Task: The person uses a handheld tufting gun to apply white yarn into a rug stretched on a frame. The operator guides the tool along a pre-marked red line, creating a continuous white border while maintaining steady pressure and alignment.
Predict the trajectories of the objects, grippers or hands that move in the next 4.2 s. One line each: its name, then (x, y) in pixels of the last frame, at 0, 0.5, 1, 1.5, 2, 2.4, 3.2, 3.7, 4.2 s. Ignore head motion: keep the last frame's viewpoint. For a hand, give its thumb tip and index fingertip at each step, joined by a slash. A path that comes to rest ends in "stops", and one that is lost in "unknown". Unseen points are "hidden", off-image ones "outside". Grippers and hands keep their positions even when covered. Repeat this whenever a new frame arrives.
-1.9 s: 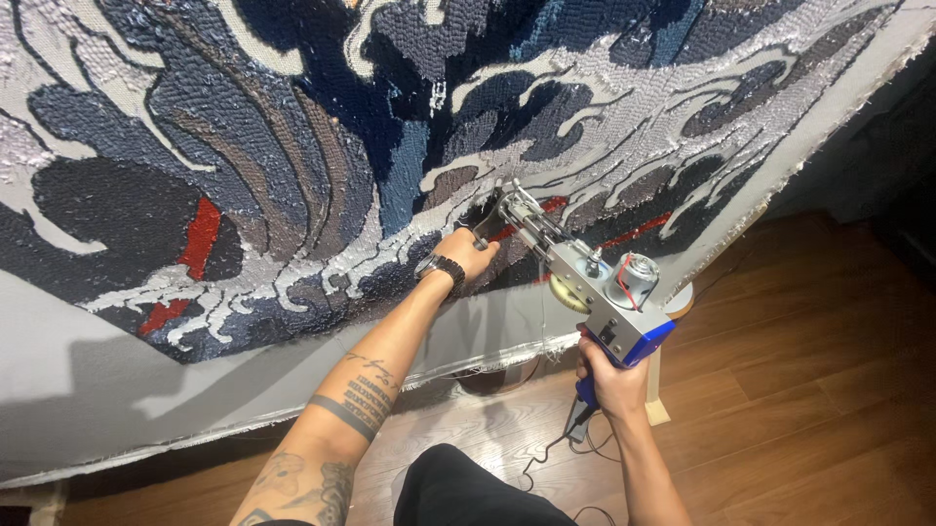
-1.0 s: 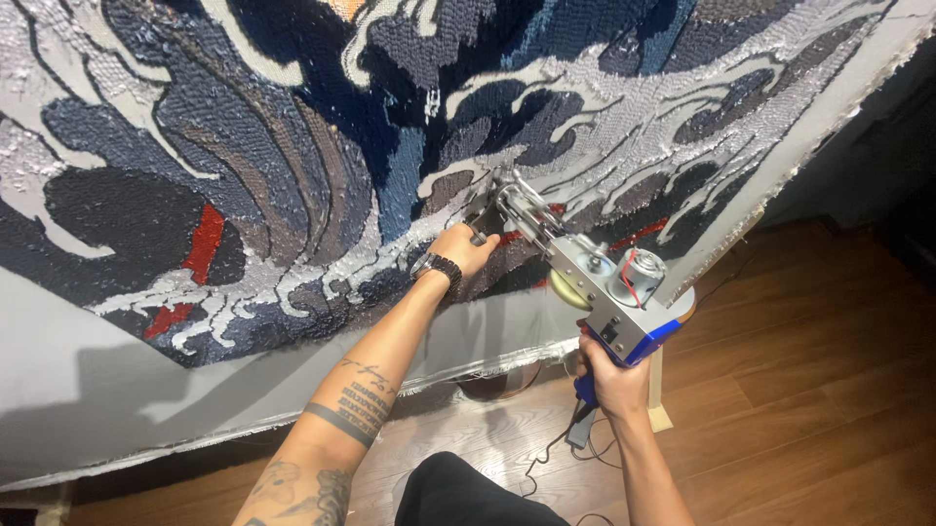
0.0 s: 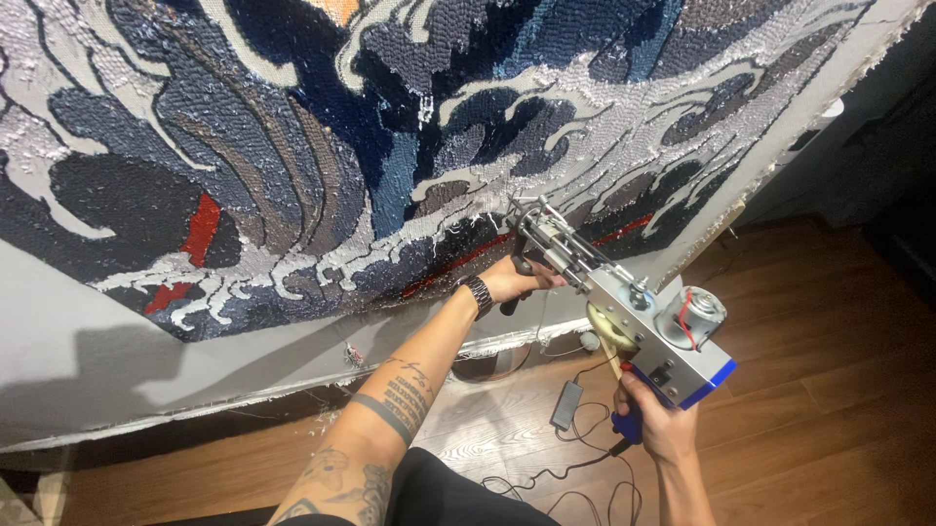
silver and blue tufting gun: (629, 311) (626, 313) (591, 309) (589, 306) (587, 295) (576, 284) (567, 275) (570, 270) (582, 273)
left hand: (560, 283)/(561, 283) (554, 291)/(554, 281) (526, 277)/(520, 293) (524, 275)/(511, 296) (519, 270)/(507, 286) (508, 259)/(499, 265) (492, 234)/(483, 258) (492, 228)/(463, 243) (511, 246)/(514, 237)
right hand: (625, 374)/(629, 372) (620, 377)/(626, 378) (589, 372)/(594, 361) (587, 369)/(591, 362) (582, 356)/(585, 356) (564, 336)/(565, 346) (562, 331)/(567, 330) (562, 327)/(569, 325) (575, 332)/(584, 330)

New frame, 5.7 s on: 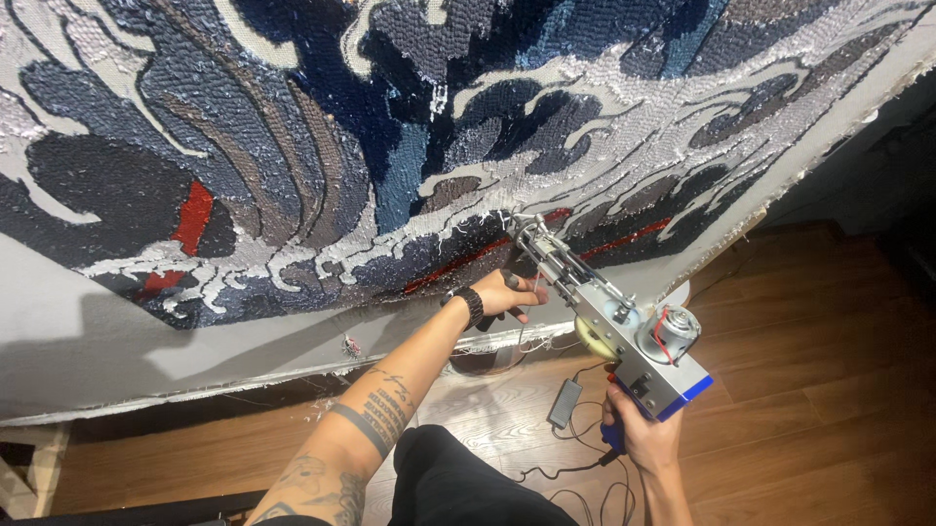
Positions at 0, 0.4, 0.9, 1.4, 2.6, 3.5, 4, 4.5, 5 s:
silver and blue tufting gun: (619, 320) (613, 319) (600, 299) (582, 283) (591, 275) (642, 319) (653, 327) (618, 329) (611, 325)
left hand: (547, 300)/(546, 301) (540, 298)/(541, 298) (531, 273)/(509, 284) (505, 248)/(494, 254) (500, 238)/(505, 231) (564, 277)/(562, 278) (570, 286)/(570, 287) (536, 290)/(537, 286) (526, 287)/(530, 292)
right hand: (611, 386)/(616, 383) (606, 382)/(612, 379) (591, 362)/(596, 364) (572, 340)/(574, 344) (576, 337)/(572, 331) (631, 389)/(631, 398) (640, 398)/(639, 409) (611, 396)/(617, 395) (604, 391)/(608, 395)

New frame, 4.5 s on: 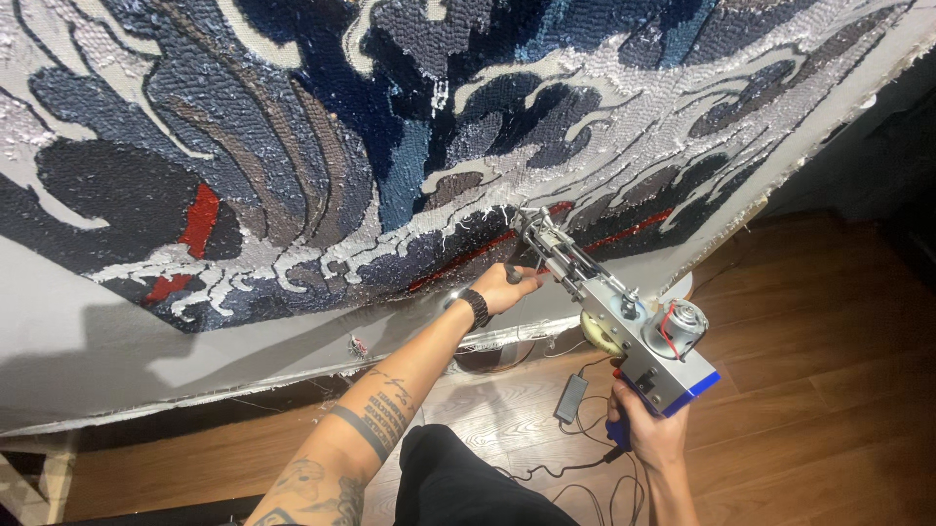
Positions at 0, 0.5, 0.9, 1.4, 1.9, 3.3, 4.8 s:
silver and blue tufting gun: (622, 316) (615, 312) (603, 293) (589, 272) (588, 268) (643, 308) (617, 308)
left hand: (539, 280)/(540, 277) (529, 278)/(533, 283) (523, 260)/(524, 267) (508, 247)/(512, 242) (506, 243)/(508, 238) (565, 270)/(560, 275) (550, 292)/(540, 272)
right hand: (617, 381)/(623, 380) (609, 376)/(613, 381) (596, 353)/(603, 355) (580, 329)/(580, 333) (576, 327)/(575, 320) (636, 376)/(640, 370) (614, 375)/(617, 373)

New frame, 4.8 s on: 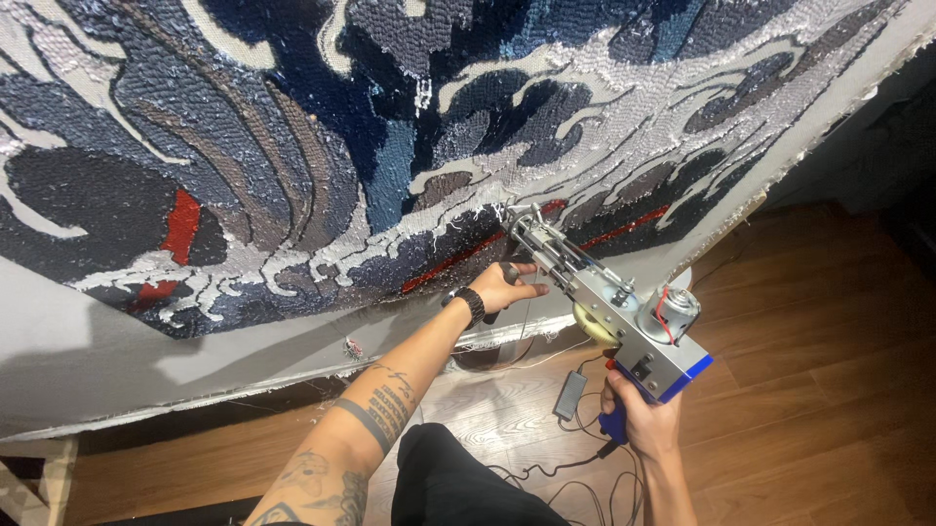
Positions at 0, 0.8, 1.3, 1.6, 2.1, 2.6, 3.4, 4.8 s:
silver and blue tufting gun: (614, 304) (594, 286) (575, 285) (583, 279) (574, 285) (593, 292) (623, 322) (568, 286)
left hand: (546, 288)/(536, 268) (525, 248)/(523, 251) (508, 244)/(516, 248) (501, 242)/(515, 233) (491, 244)/(509, 241) (496, 255)/(508, 252) (547, 284)/(549, 299) (497, 246)/(514, 247)
right hand: (612, 372)/(615, 369) (588, 348)/(587, 348) (567, 345)/(590, 322) (569, 335)/(571, 332) (565, 346)/(578, 332) (586, 353)/(586, 352) (616, 394)/(620, 389) (565, 353)/(586, 324)

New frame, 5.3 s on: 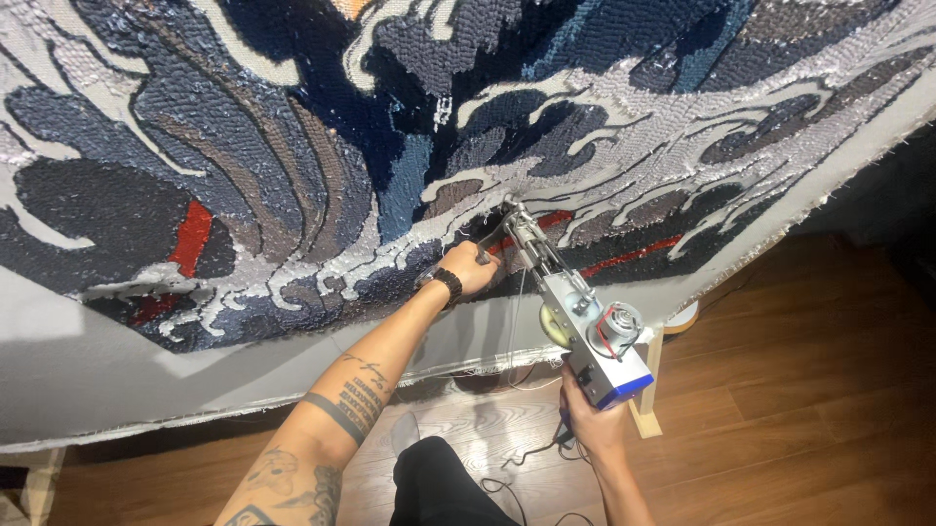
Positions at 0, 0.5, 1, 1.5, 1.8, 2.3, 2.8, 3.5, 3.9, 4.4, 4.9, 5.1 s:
silver and blue tufting gun: (579, 313) (584, 305) (592, 300) (627, 325) (650, 347) (644, 352) (627, 344) (604, 316) (587, 306) (588, 309) (602, 332) (620, 352)
left hand: (486, 265)/(500, 269) (481, 261)/(497, 268) (486, 252)/(501, 252) (555, 286)/(553, 290) (576, 299)/(574, 307) (559, 317)/(560, 326) (550, 318)/(558, 320) (530, 288)/(529, 276) (499, 262)/(477, 284) (490, 263)/(477, 282) (535, 299)/(530, 280) (559, 317)/(558, 322)
right hand: (565, 371)/(569, 387) (571, 370)/(575, 368) (574, 364)/(580, 380) (615, 400)/(622, 391) (639, 424)/(644, 423) (634, 430)/(638, 430) (623, 419)/(627, 418) (597, 382)/(605, 377) (579, 365)/(584, 368) (574, 364)/(581, 365) (595, 398)/(598, 397) (612, 424)/(616, 419)

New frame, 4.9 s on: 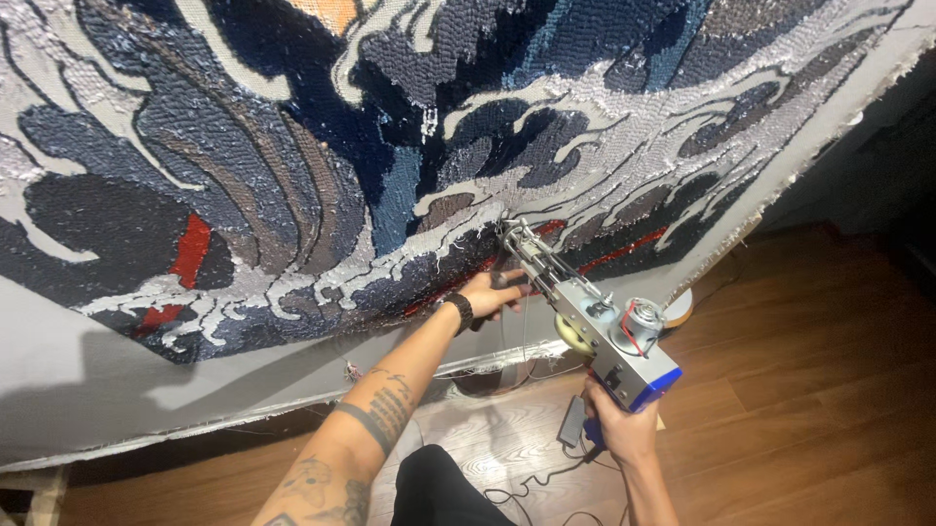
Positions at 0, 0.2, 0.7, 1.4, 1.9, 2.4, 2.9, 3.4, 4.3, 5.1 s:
silver and blue tufting gun: (594, 317) (612, 335) (611, 332) (597, 311) (565, 297) (573, 298) (584, 302) (606, 335) (606, 318) (580, 300)
left hand: (528, 289)/(524, 272) (552, 306)/(551, 312) (548, 305)/(550, 301) (530, 274)/(534, 280) (497, 252)/(474, 275) (485, 247)/(462, 269) (501, 261)/(480, 286) (549, 299)/(554, 314) (538, 292)/(545, 297) (490, 245)/(462, 265)
right hand: (589, 380)/(592, 379) (607, 404)/(611, 400) (608, 399)/(612, 390) (591, 371)/(596, 376) (567, 363)/(590, 335) (565, 359)/(567, 369) (577, 367)/(581, 384) (609, 404)/(613, 406) (603, 388)/(606, 385) (569, 360)/(572, 366)

